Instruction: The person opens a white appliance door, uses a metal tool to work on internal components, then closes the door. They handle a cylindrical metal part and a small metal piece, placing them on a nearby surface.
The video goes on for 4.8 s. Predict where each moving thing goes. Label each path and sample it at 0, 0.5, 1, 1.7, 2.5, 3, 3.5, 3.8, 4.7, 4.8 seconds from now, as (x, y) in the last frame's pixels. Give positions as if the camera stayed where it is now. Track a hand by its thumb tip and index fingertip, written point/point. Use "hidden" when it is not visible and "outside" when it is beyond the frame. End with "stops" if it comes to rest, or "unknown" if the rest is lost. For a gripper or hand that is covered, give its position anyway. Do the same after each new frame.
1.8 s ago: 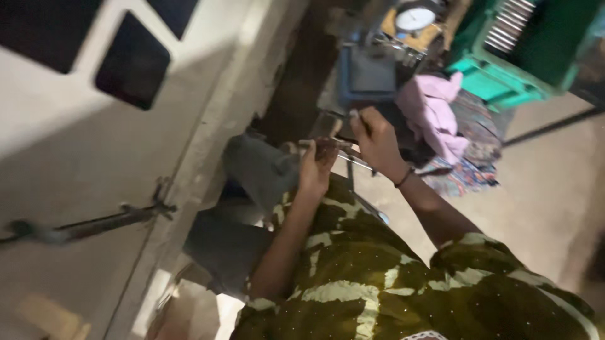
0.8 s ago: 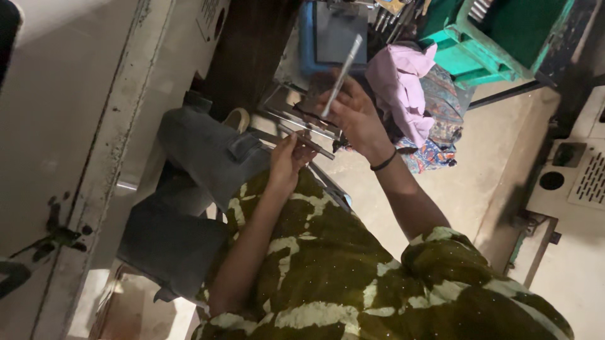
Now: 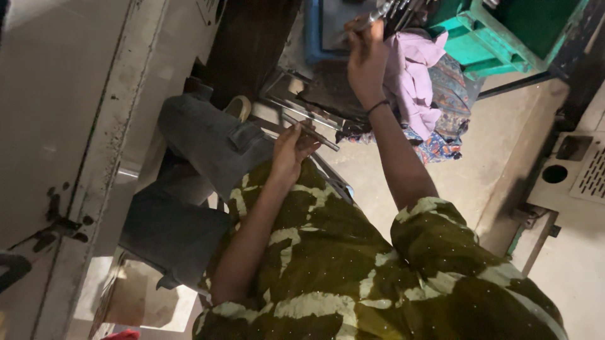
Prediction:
shiny steel rod: (364, 23) (357, 18) (361, 11) (359, 11) (357, 24) (318, 122) (295, 141) (301, 152) (295, 144) (297, 144)
shiny steel rod: (311, 132) (311, 132) (313, 135) (312, 137) (307, 139) (304, 140) (301, 135) (309, 134) (369, 39) (384, 27)
left hand: (298, 126)/(309, 125) (297, 126)/(309, 125) (299, 129)/(310, 128) (298, 130)/(311, 128) (294, 131)/(304, 125) (269, 128)/(303, 121) (292, 127)/(304, 117) (299, 130)/(307, 117) (289, 131)/(296, 120) (289, 130)/(296, 121)
right hand: (354, 35)/(357, 21) (352, 25)/(352, 16) (355, 19)/(358, 10) (352, 20)/(354, 12) (351, 31)/(354, 25) (326, 131)/(327, 118) (302, 159)/(301, 149) (308, 141)/(314, 134) (355, 48)/(368, 32) (358, 44)/(370, 27)

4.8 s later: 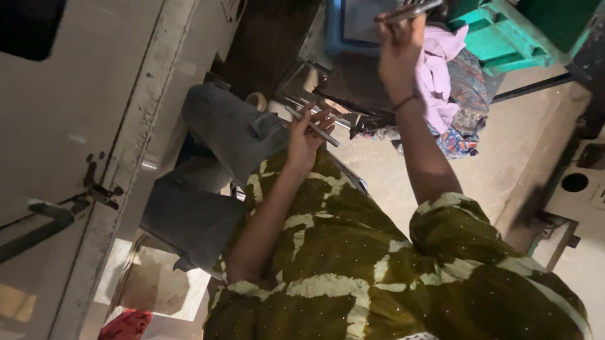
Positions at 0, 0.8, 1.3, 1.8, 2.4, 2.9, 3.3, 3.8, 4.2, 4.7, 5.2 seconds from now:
shiny steel rod: (313, 127) (314, 125) (314, 126) (313, 125) (313, 125) (318, 122) (318, 125) (316, 125) (317, 127) (318, 120) (341, 109)
shiny steel rod: (409, 11) (387, 1) outside outside (384, 27) (329, 118) (322, 112) (323, 121) (322, 122) (319, 114) (345, 103)
left hand: (306, 112)/(314, 104) (306, 109)/(318, 103) (306, 111)/(319, 105) (305, 111)/(318, 106) (290, 107)/(318, 106) (282, 106)/(319, 98) (279, 107)/(320, 97) (289, 106)/(319, 98) (308, 107)/(319, 100) (308, 106)/(321, 98) (291, 109)/(310, 100)
right hand: (382, 27)/(395, 11) (378, 12)/(379, 2) (378, 4)/outside (377, 3)/outside (368, 45)/(372, 34) (334, 131)/(326, 117) (338, 122)/(338, 113) (329, 137)/(329, 123) (338, 122)/(334, 120) (340, 121)/(338, 115) (355, 108)/(355, 100)

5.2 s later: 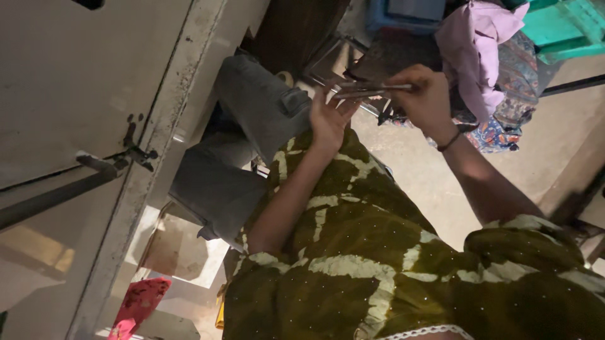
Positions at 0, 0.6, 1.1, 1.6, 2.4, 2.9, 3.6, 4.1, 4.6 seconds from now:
shiny steel rod: (371, 93) (370, 107) (364, 84) (365, 85) outside (419, 34) (382, 98) (394, 89) (379, 94)
shiny steel rod: (375, 87) (365, 100) (372, 84) (373, 85) outside (425, 29) (389, 92) (403, 83) (386, 85)
small black metal gauge block: hidden hidden hidden hidden outside (418, 8) (357, 95) (345, 105) (350, 111)
left hand: (319, 89)/(339, 82) (346, 95)/(359, 96) (344, 94)/(365, 97) (374, 110)/(378, 106) (343, 94)/(357, 92) (345, 88)/(360, 87) (352, 90)/(361, 90) (329, 90)/(340, 91) (341, 89)/(359, 102)
right hand: (385, 92)/(387, 84) (356, 108)/(353, 99) (367, 80)/(365, 74) (364, 86)/(363, 84) outside (409, 35)/(416, 23) (362, 107)/(376, 110) (372, 100)/(384, 106) (361, 103)/(372, 106)

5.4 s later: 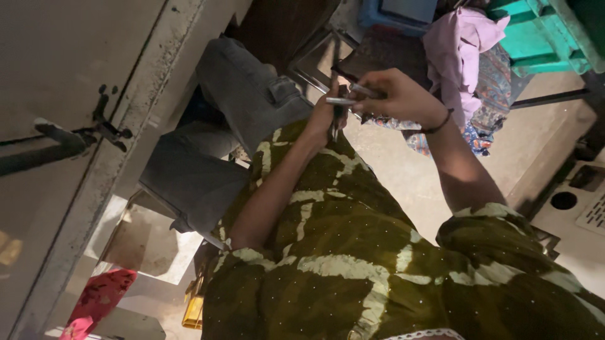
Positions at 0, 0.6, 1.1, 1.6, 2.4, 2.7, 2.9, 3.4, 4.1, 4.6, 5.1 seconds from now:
shiny steel rod: (355, 103) (356, 102) (364, 88) (339, 114) (328, 106) (334, 96) (332, 100) (329, 108) (331, 119) stops
shiny steel rod: (372, 93) (370, 91) (377, 80) (352, 112) (340, 110) (345, 104) (346, 106) (351, 89) (351, 99) stops
small black metal gauge block: (339, 104) (341, 106) (341, 102) (331, 84) (330, 79) (333, 81) (337, 83) (333, 88) (336, 108) stops
left hand: (332, 81)/(347, 102) (336, 82)/(354, 102) (329, 83)/(345, 95) (312, 81)/(327, 81) (313, 80)/(327, 79) (316, 81)/(330, 79) (316, 82)/(333, 79) (307, 82)/(338, 85) (325, 78)/(342, 98) (328, 80)/(341, 99) (331, 80)/(343, 98)
right hand: (356, 110)/(354, 100) (354, 104)/(354, 100) (354, 104)/(362, 98) (335, 130)/(340, 113) (335, 120)/(336, 102) (337, 111)/(339, 93) (334, 112)/(336, 96) (350, 98)/(349, 78) (355, 103)/(350, 94) (349, 103)/(346, 96) (348, 108)/(352, 102)

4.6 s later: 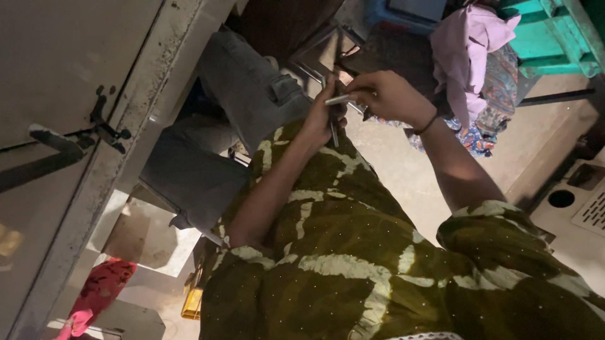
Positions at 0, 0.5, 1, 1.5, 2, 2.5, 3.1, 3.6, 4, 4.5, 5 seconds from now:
shiny steel rod: (333, 115) (334, 117) (332, 108) (328, 107) (329, 108) (324, 108) (327, 106) (323, 106) (318, 96) (326, 89) (352, 86)
shiny steel rod: (349, 97) (353, 98) (354, 83) (333, 103) (335, 106) (331, 105) (333, 103) (329, 102) (325, 93) (330, 107) (324, 101)
small black metal gauge block: (337, 106) (340, 106) (337, 94) (334, 80) (345, 89) (340, 95) (343, 92) (340, 88) (336, 83) (336, 82) (334, 93)
left hand: (330, 75)/(343, 95) (333, 75)/(345, 94) (313, 74)/(344, 82) (316, 71)/(336, 80) (332, 78)/(347, 81) (327, 79)/(337, 75) (329, 77)/(338, 78) (326, 75)/(337, 75) (315, 68)/(335, 69) (311, 66)/(339, 70) (325, 72)/(336, 83)
right hand: (351, 99)/(348, 92) (351, 104)/(354, 98) (361, 98)/(360, 86) (339, 104)/(338, 87) (353, 73)/(350, 67) outside outside outside (329, 114)/(338, 96) (331, 106)/(332, 95) (361, 87)/(356, 89)

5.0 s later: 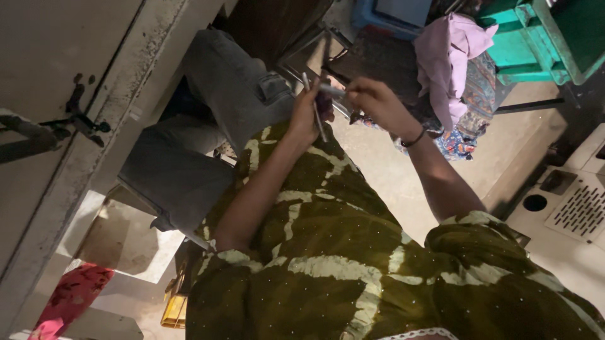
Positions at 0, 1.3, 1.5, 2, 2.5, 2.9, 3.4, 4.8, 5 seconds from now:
shiny steel rod: (342, 94) (336, 101) (336, 102) (339, 107) (335, 86) (315, 96) (321, 113) (325, 122) (326, 122)
shiny steel rod: (315, 108) (317, 111) (318, 111) (319, 111) (316, 105) (320, 92) (324, 101) (335, 98) (336, 97)
left hand: (316, 80)/(327, 90) (324, 79)/(332, 98) (324, 81)/(331, 93) (327, 82)/(333, 91) (295, 76)/(320, 85) (309, 78)/(324, 81) (314, 80)/(327, 80) (325, 82)/(334, 85) (326, 81)/(336, 84)
right hand: (351, 96)/(346, 97) (338, 101)/(344, 110) (336, 106)/(343, 112) (335, 118)/(342, 118) (336, 104)/(338, 99) (316, 118)/(318, 111) (333, 112)/(329, 89) (343, 101)/(341, 95) (341, 101)/(339, 98)

